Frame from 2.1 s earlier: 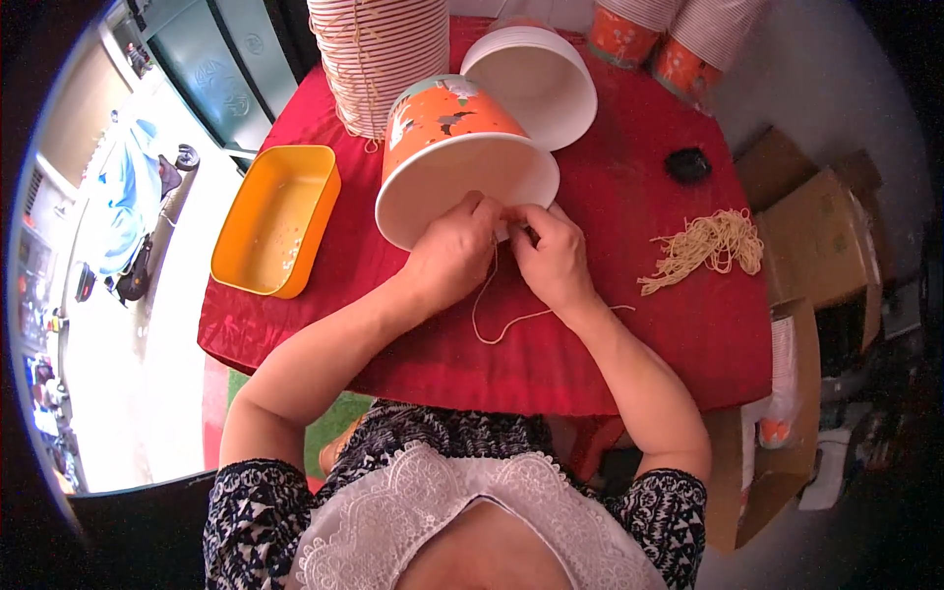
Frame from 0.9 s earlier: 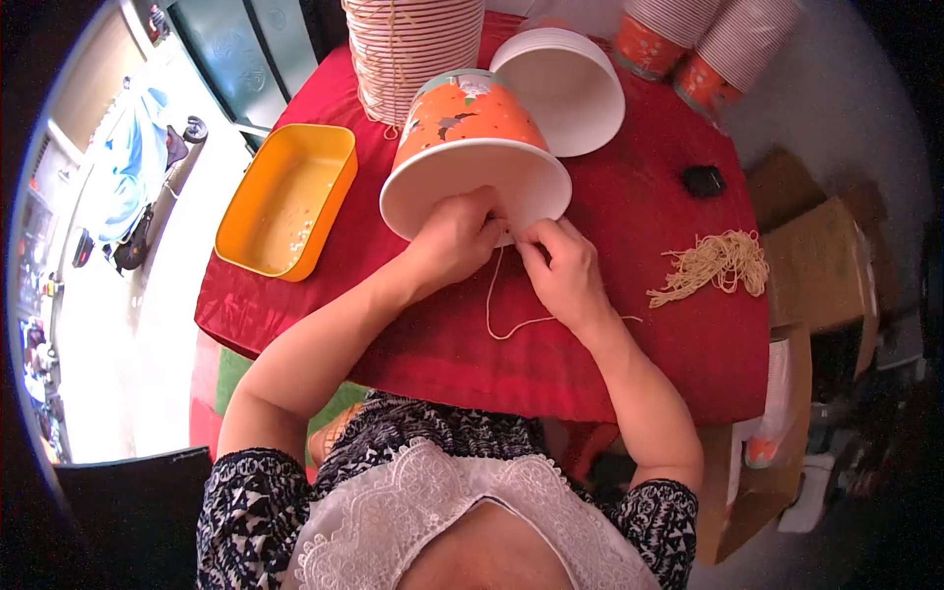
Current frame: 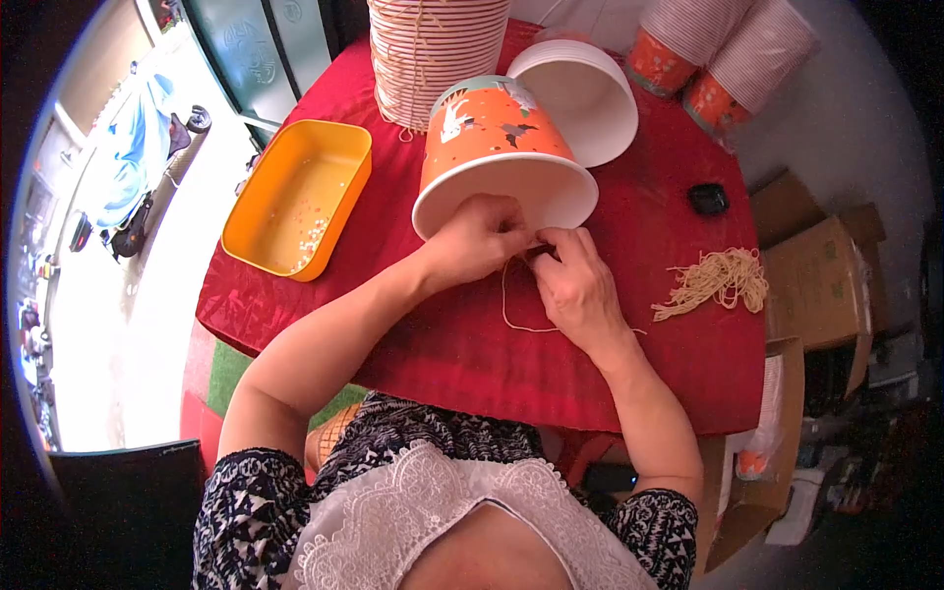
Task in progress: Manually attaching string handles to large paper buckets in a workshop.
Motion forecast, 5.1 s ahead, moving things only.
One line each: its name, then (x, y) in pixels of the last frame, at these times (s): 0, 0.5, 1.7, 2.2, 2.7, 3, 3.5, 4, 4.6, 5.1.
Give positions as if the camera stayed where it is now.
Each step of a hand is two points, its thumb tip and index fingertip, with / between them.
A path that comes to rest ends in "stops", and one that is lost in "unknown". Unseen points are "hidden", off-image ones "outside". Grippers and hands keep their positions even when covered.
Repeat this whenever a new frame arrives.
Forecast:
beige handle string: (519, 329) (520, 327) (528, 308) (537, 263) (540, 258) (531, 255) (545, 262) (539, 266) (558, 258) (580, 235)
right hand: (548, 268)/(546, 263) (538, 270)/(547, 268) (549, 309)/(557, 309) (548, 269)/(560, 268) (550, 263)/(557, 254) (546, 257)/(549, 249) (558, 257)/(569, 254) (557, 266)/(570, 258) (573, 252)/(581, 246) (539, 258)/(543, 255)

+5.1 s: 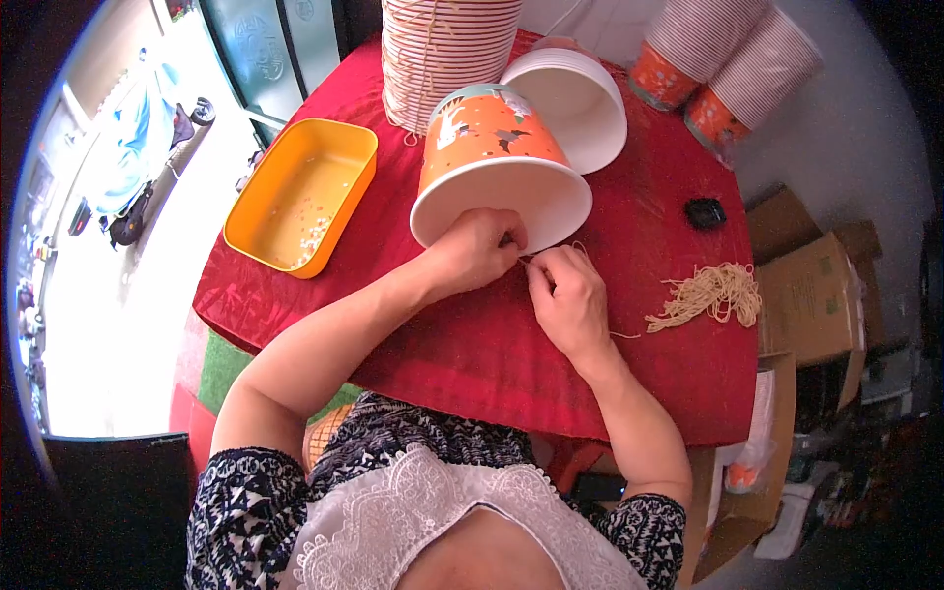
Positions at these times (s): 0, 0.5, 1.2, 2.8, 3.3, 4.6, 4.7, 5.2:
beige handle string: (578, 245) (591, 259) (597, 278) stops
right hand: (537, 267)/(541, 263) (536, 258)/(539, 255) (532, 260)/(537, 252) (523, 249)/(526, 251) stops

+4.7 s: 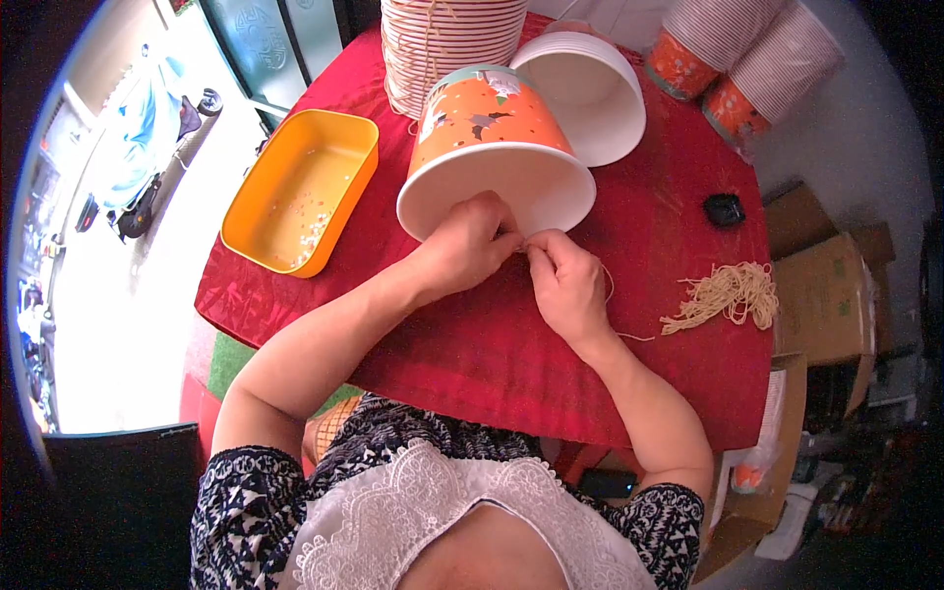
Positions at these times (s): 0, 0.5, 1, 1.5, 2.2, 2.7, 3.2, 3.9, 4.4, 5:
orange patterned paper bucket: (493, 150) (493, 151) (493, 150) (492, 149) (490, 149) (485, 150) (483, 152) (496, 150) (516, 145) (530, 138)
beige handle string: (611, 282) (611, 282) (611, 283) (610, 282) (612, 283) (593, 260) (525, 255) (540, 250) (594, 256) (617, 257)
left hand: (511, 242)/(510, 237) (509, 247)/(520, 241) (504, 254)/(509, 244) (512, 256)/(518, 242) (509, 247)/(506, 241) (510, 247)/(504, 244) (506, 239)/(494, 245) (512, 231)/(518, 229) (534, 238)/(531, 234) (508, 265)/(502, 254)
right hand: (534, 247)/(533, 242) (533, 244)/(535, 243) (533, 244)/(537, 245) (532, 242)/(535, 242) (536, 242)/(537, 239) (544, 258)/(539, 249) (549, 265)/(540, 259) (553, 222)/(555, 232) (570, 209)/(566, 216) (591, 188)/(590, 192)

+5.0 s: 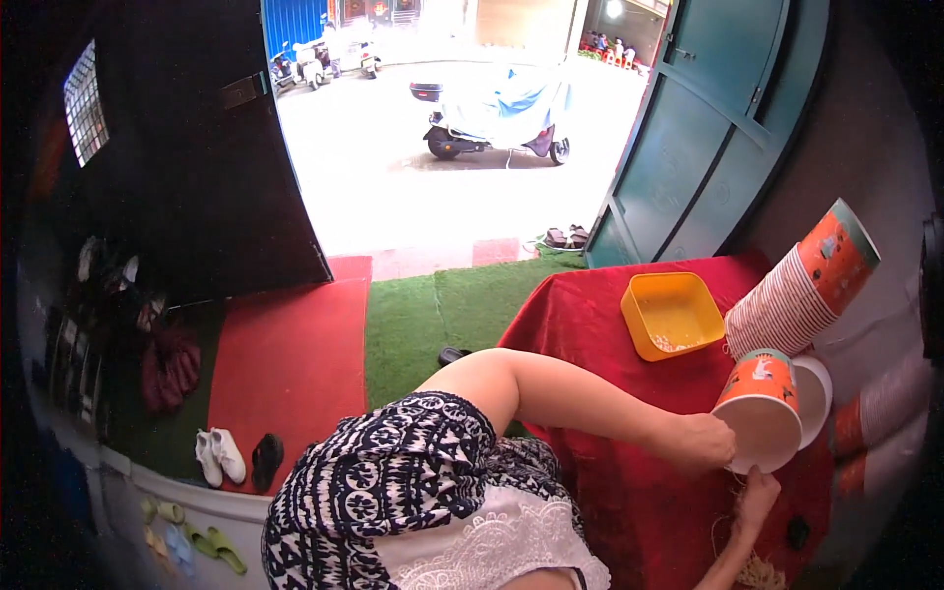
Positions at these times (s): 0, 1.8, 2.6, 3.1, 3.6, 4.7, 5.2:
orange patterned paper bucket: (758, 410) (745, 459) (764, 414) (756, 410) stops
beige handle string: (723, 519) hidden (791, 476) (780, 458) (776, 462) (776, 456) (764, 461)
left hand: (703, 460)/(705, 453) (727, 478)/(768, 431) (728, 439)/(772, 354) (705, 425)/(743, 345) (680, 409)/(701, 368) (715, 478)/(715, 473) (748, 440)/(752, 425)
right hand: (752, 466)/(747, 470) (782, 479)/(789, 460) (786, 494)/(786, 484) (781, 482)/(768, 480) (776, 486)/(767, 479) (736, 479)/(741, 465) (774, 468)/(769, 467)

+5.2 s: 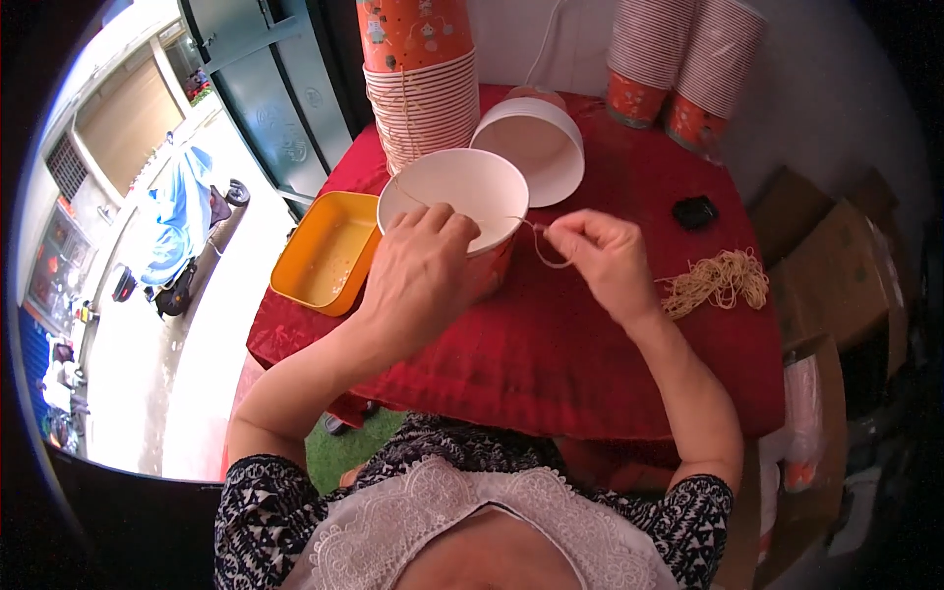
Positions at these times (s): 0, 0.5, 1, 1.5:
orange patterned paper bucket: (457, 221) (466, 235) stops
beige handle string: (535, 240) (555, 198) (542, 224) (543, 218)
left hand: (481, 257)/(467, 244) (447, 281)/(455, 272) (456, 245)/(466, 239) (461, 240)/(470, 235)
right hand: (555, 232)/(551, 236) (621, 187)/(620, 186) (542, 299)/(550, 300) (533, 293)/(542, 293)

